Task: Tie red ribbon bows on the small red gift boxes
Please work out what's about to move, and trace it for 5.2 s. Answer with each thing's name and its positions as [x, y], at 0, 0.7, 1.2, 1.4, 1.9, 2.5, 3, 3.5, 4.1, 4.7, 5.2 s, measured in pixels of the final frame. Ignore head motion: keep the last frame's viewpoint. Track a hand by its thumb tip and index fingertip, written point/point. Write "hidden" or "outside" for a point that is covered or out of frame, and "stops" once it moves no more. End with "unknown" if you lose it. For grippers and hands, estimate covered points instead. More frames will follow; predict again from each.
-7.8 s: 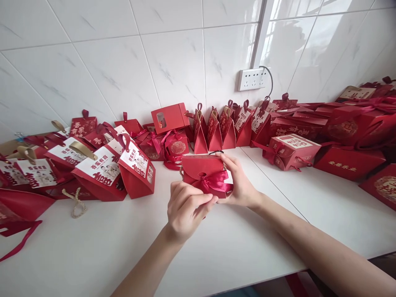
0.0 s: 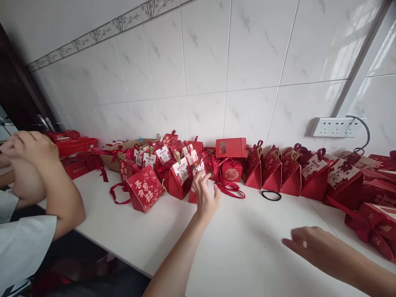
left hand: [212, 185]/[211, 175] [156, 188]/[154, 181] [165, 188]/[153, 179] [166, 188]/[154, 178] [169, 184]/[154, 174] [166, 182]/[146, 175] [168, 184]/[149, 174] stops

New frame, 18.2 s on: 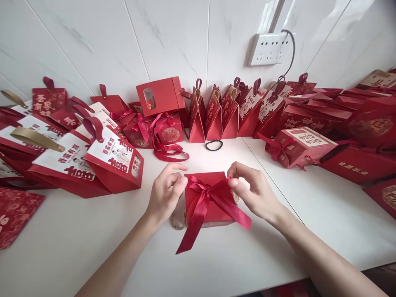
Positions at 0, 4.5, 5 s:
left hand: [186, 177]/[186, 176] outside [153, 196]/[160, 205]

